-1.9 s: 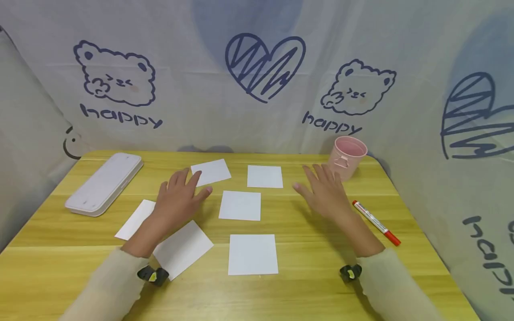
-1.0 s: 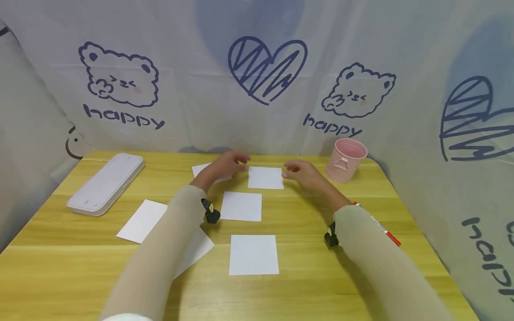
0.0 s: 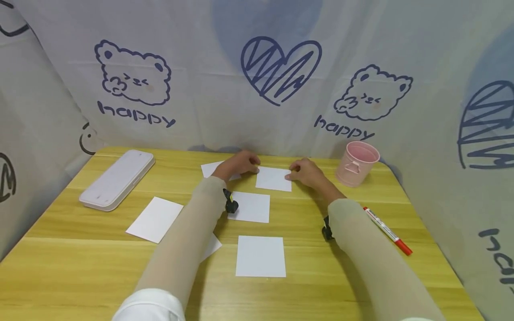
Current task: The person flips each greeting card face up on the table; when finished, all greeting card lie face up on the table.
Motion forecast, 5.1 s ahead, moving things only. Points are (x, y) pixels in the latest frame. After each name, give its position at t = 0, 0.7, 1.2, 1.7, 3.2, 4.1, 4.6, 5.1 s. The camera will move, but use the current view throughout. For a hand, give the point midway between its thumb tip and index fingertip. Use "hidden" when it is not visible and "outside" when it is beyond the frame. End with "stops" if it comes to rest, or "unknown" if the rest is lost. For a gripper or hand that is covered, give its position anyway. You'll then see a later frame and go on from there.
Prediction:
white greeting card with red calligraphy: (274, 179) (275, 177) (275, 173) (274, 195) (276, 196) (286, 210) (310, 200) (313, 195)
left hand: (257, 167) (259, 165) (257, 159) (250, 178) (257, 184) (261, 189) (284, 183) (289, 179)
right hand: (284, 173) (286, 171) (290, 163) (292, 179) (294, 186) (296, 190) (318, 180) (318, 181)

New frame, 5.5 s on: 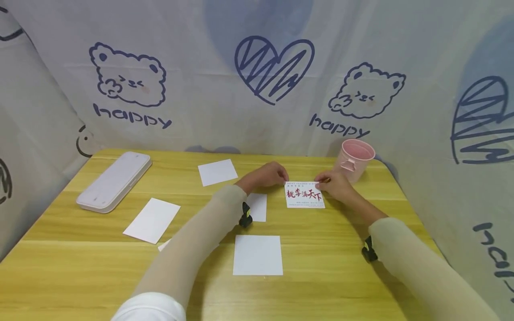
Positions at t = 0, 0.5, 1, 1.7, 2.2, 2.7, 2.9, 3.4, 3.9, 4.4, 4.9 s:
white greeting card with red calligraphy: (258, 255) (258, 255) (258, 255) (257, 254) (257, 254) (260, 232) (259, 222) (258, 220) (261, 209) (264, 195) (266, 216)
left hand: (283, 181) (279, 178) (256, 206) (236, 237) (234, 235) (237, 213) (235, 201) (236, 196) (242, 197) (242, 196) (247, 205)
right hand: (311, 182) (309, 180) (282, 214) (272, 237) (272, 236) (278, 214) (278, 203) (280, 203) (283, 198) (287, 189) (279, 193)

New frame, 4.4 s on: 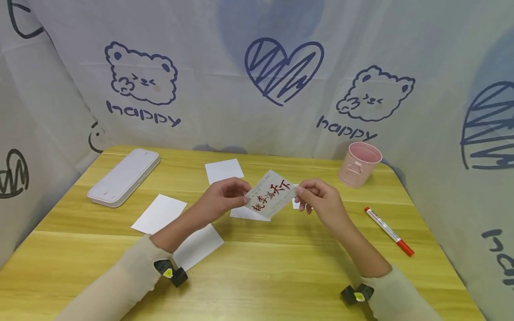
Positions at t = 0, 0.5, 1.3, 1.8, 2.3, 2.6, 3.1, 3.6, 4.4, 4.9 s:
white greeting card with red calligraphy: (271, 194) (272, 215) (303, 226) (318, 235) stops
white greeting card with red calligraphy: (247, 213) (247, 213) (247, 213) (247, 213) (247, 213) (247, 213) (247, 213) (248, 204) (247, 201) (253, 197)
left hand: (249, 195) (254, 203) (281, 210) (296, 217) (299, 214) (295, 210) (250, 193) (236, 189) (237, 186) (242, 179)
right hand: (293, 189) (285, 192) (314, 204) (326, 216) (326, 213) (325, 209) (289, 197) (268, 193) (266, 188) (276, 184)

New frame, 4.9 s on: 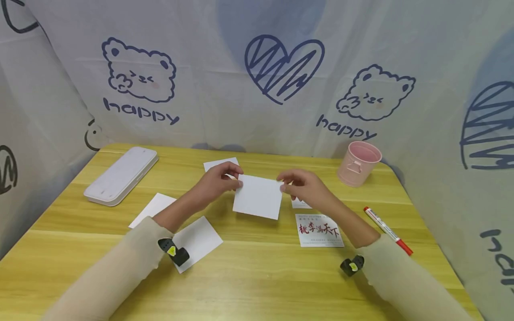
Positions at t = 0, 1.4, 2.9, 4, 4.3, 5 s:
white greeting card with red calligraphy: (258, 197) (272, 189) (269, 197) (267, 194) (261, 195) (261, 195)
left hand: (242, 178) (251, 186) (253, 181) (252, 181) (252, 181) (209, 161)
right hand: (276, 184) (292, 187) (282, 181) (280, 183) (279, 182) (244, 163)

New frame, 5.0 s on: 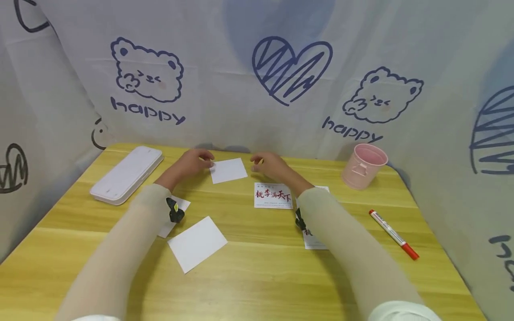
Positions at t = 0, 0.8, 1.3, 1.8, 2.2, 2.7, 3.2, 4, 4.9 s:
white greeting card with red calligraphy: (228, 170) (228, 171) (227, 170) (225, 173) (225, 174) (225, 172) (235, 171) (269, 209) (281, 206)
left hand: (214, 161) (212, 164) (212, 165) (211, 166) (211, 166) (212, 165) (220, 161) (251, 191) (260, 194)
right hand: (249, 164) (237, 160) (236, 162) (237, 164) (237, 165) (237, 162) (246, 157) (285, 192) (295, 198)

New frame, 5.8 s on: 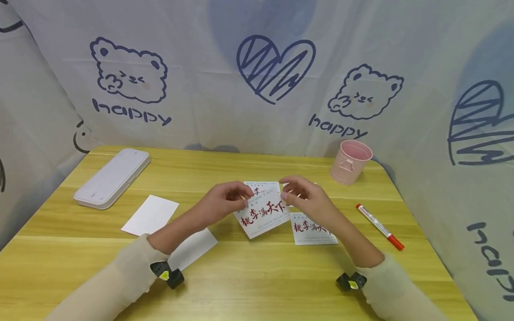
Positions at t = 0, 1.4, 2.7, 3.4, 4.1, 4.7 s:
white greeting card with red calligraphy: (263, 212) (266, 227) (260, 232) stops
left hand: (249, 198) (248, 212) (168, 233) (162, 243) stops
right hand: (278, 188) (277, 209) (211, 211) (198, 219) stops

